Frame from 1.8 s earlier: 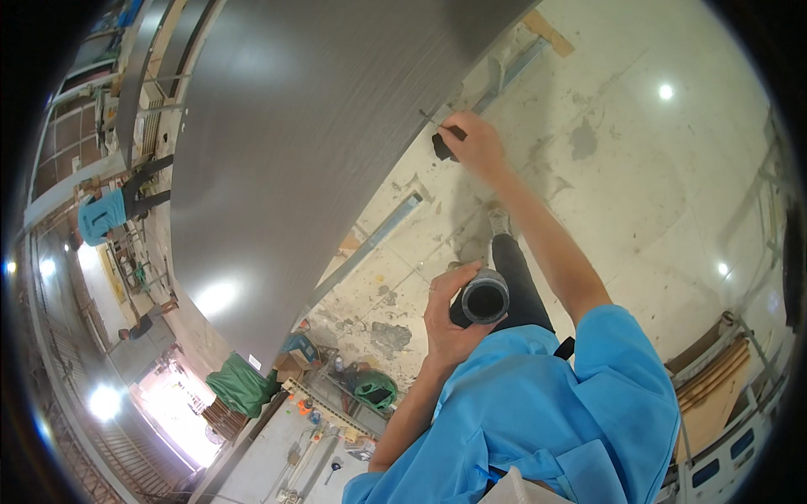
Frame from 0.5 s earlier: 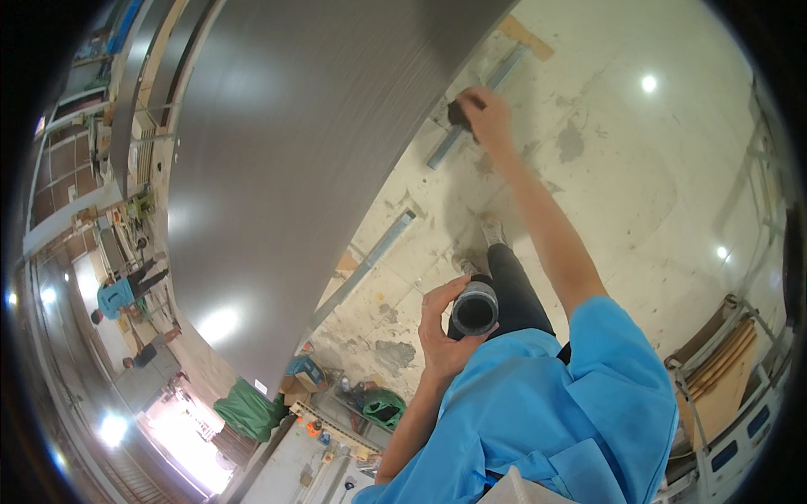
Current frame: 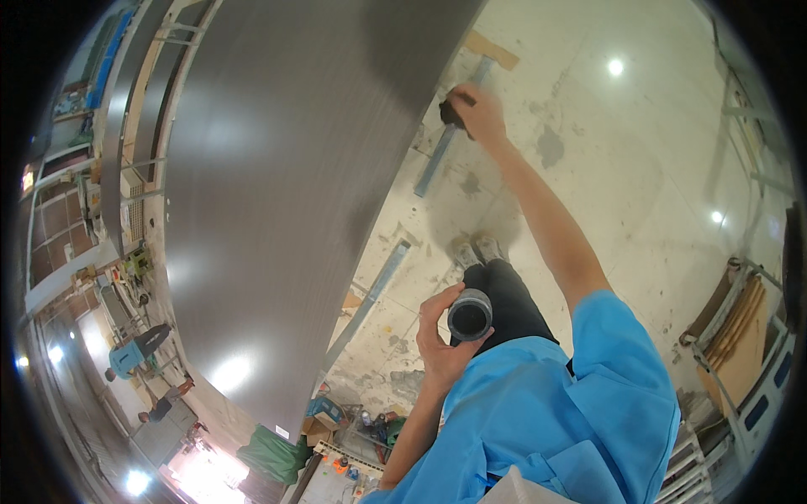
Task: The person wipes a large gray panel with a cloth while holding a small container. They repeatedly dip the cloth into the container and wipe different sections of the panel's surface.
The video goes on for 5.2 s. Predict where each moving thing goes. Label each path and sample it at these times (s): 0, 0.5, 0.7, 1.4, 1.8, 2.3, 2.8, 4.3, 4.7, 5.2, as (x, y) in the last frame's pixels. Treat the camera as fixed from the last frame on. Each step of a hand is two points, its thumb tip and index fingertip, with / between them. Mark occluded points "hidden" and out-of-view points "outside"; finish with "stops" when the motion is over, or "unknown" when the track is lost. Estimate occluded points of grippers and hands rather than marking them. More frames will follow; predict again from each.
small round jar of dark paint: (469, 318) (470, 284) (500, 248) (579, 170) (621, 140) (700, 71) hidden outside outside outside
black cloth with thin brush: (454, 112) (468, 85) (469, 84) (514, 0) (618, 38) hidden hidden outside outside outside
left hand: (489, 330)/(456, 293) (488, 300)/(456, 255) (521, 264)/(484, 215) (604, 184)/(556, 139) (637, 158)/(604, 118) (699, 87)/(694, 48) unknown
right hand: (450, 102)/(448, 99) (465, 72)/(464, 70) (463, 70)/(463, 69) outside (611, 22)/(607, 23) unknown

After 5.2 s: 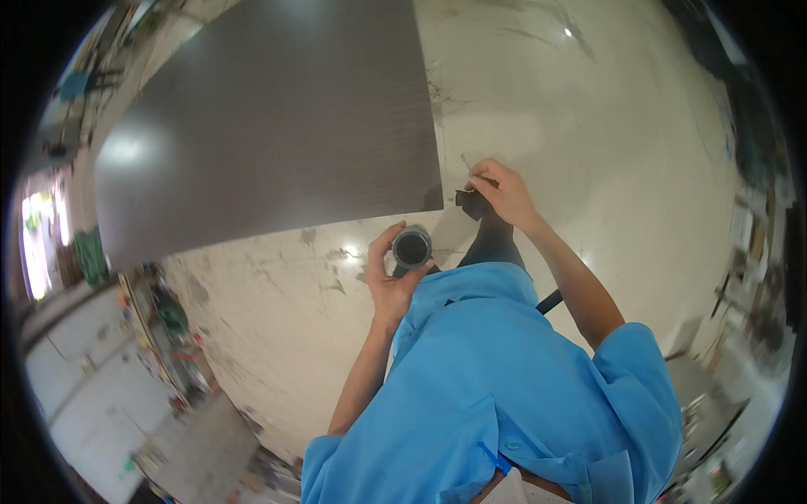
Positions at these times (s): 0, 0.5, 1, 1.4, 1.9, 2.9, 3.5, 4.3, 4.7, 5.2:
small round jar of dark paint: (411, 248) (457, 228) (518, 242) (531, 244) (533, 253) (536, 242) (533, 216) (537, 183) (537, 167) (533, 138)
black cloth with thin brush: (472, 200) (470, 176) (454, 196) (457, 200) (451, 196) (444, 178) (434, 122) (432, 120) (428, 108) (425, 76)
left hand: (431, 263)/(399, 227) (482, 221)/(430, 222) (537, 232)/(493, 240) (551, 234)/(508, 244) (552, 243)/(509, 253) (554, 233)/(512, 238) (556, 212)/(510, 213) (559, 177)/(512, 178) (559, 164)/(511, 163) (556, 136)/(507, 133)
right hand: (474, 179)/(471, 176) (457, 170)/(455, 167) (442, 192)/(440, 188) (444, 195)/(441, 191) (438, 194)/(436, 189) (432, 173)/(428, 169) (422, 114)/(420, 111) (419, 111)/(419, 109) (416, 100)/(415, 97) (413, 68)/(414, 66)

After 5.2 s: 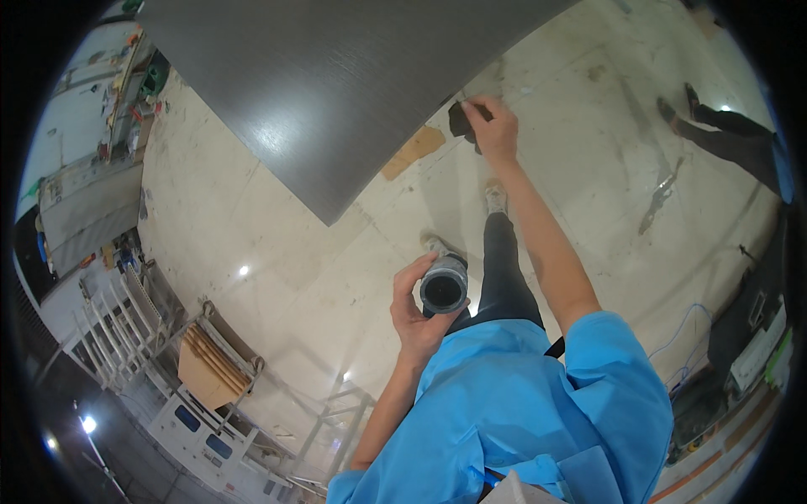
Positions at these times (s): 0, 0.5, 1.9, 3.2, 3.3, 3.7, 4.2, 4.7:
small round jar of dark paint: (444, 287) (478, 274) (483, 257) (529, 231) (528, 232) (531, 229) (549, 209) (572, 187)
black cloth with thin brush: (464, 121) (449, 140) (477, 105) (478, 115) (485, 109) (513, 78) (510, 79) (518, 74)
left hand: (466, 304)/(427, 264) (504, 288)/(460, 249) (507, 273)/(469, 231) (549, 252)/(515, 203) (547, 253)/(513, 203) (552, 250)/(517, 198) (569, 230)/(536, 177) (588, 213)/(559, 153)
right hand: (464, 104)/(469, 102) (446, 126)/(451, 124) (476, 92)/(480, 88) (478, 97)/(481, 96) (477, 97)/(481, 97) (514, 62)/(518, 63) (508, 64)/(512, 64) (519, 55)/(523, 53)

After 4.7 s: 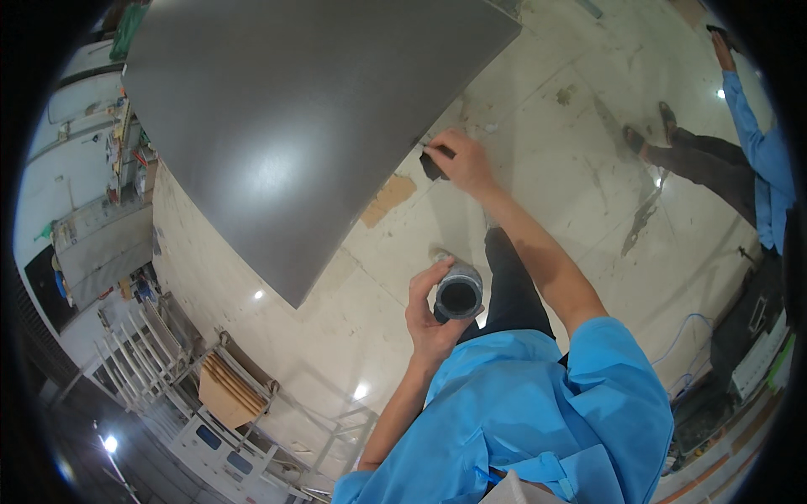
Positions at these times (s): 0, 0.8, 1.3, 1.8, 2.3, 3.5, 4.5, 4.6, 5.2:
small round jar of dark paint: (459, 292) (486, 276) (494, 263) (500, 255) (506, 244) (509, 234) (551, 248) (557, 249) (630, 123)
black cloth with thin brush: (435, 163) (457, 135) (473, 113) (499, 91) (500, 86) (510, 77) (617, 153) (614, 140) (544, 45)
left hand: (480, 308)/(443, 267) (508, 293)/(470, 248) (515, 282)/(480, 234) (520, 275)/(485, 224) (527, 264)/(492, 212) (528, 256)/(496, 199) (568, 257)/(532, 232) (575, 257)/(538, 234) (654, 131)/(603, 107)
right hand: (435, 141)/(440, 137) (458, 116)/(461, 113) (470, 101)/(473, 98) (497, 79)/(500, 78) (498, 72)/(500, 71) (512, 60)/(516, 58) (618, 138)/(617, 136) (615, 123)/(613, 120) (531, 39)/(527, 38)

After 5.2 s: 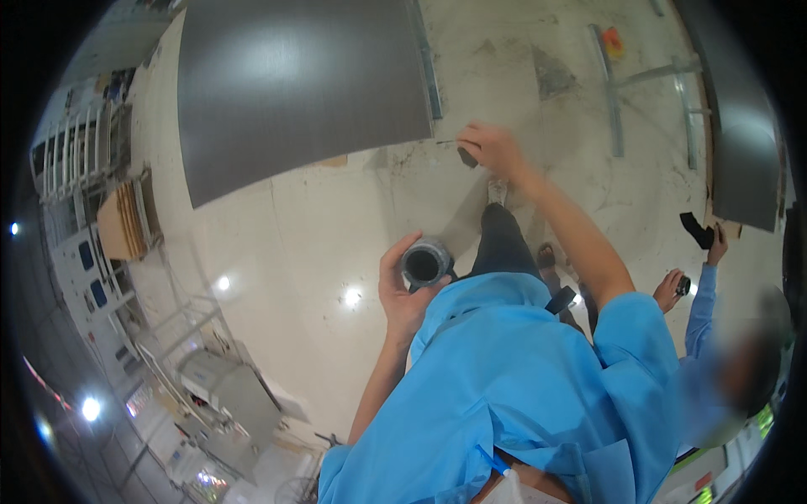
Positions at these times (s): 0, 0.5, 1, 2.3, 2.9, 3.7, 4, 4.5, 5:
small round jar of dark paint: (425, 263) (437, 258) (435, 253) (442, 241) (462, 199) (463, 212) (467, 212) stops
left hand: (447, 282)/(410, 241) (465, 272)/(422, 236) (462, 264)/(415, 232) (475, 246)/(416, 226) (499, 196)/(432, 192) (499, 206)/(435, 204) (503, 208)/(438, 204) stops

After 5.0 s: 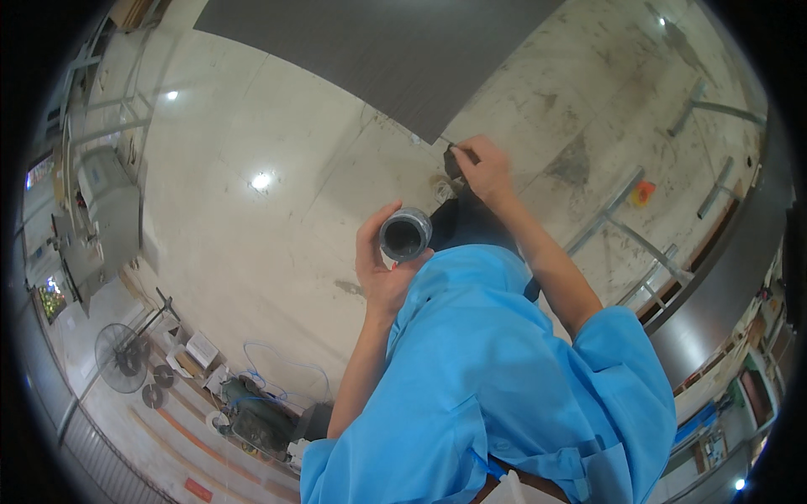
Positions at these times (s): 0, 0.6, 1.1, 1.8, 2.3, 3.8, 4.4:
small round jar of dark paint: (405, 236) (408, 233) (413, 231) (414, 230) (409, 226) (609, 146) (569, 188)
black cloth with thin brush: (455, 161) (467, 145) (464, 147) (465, 138) (488, 103) (690, 138) (603, 192)
left hand: (434, 254)/(391, 208) (435, 252)/(394, 206) (440, 252)/(401, 204) (440, 250)/(402, 202) (436, 248)/(397, 199) (601, 162)/(605, 122) (561, 200)/(563, 168)
right hand: (458, 148)/(461, 145) (466, 136)/(469, 133) (467, 135)/(470, 133) (473, 119)/(476, 115) (492, 91)/(494, 91) (650, 171)/(656, 169) (619, 210)/(622, 210)

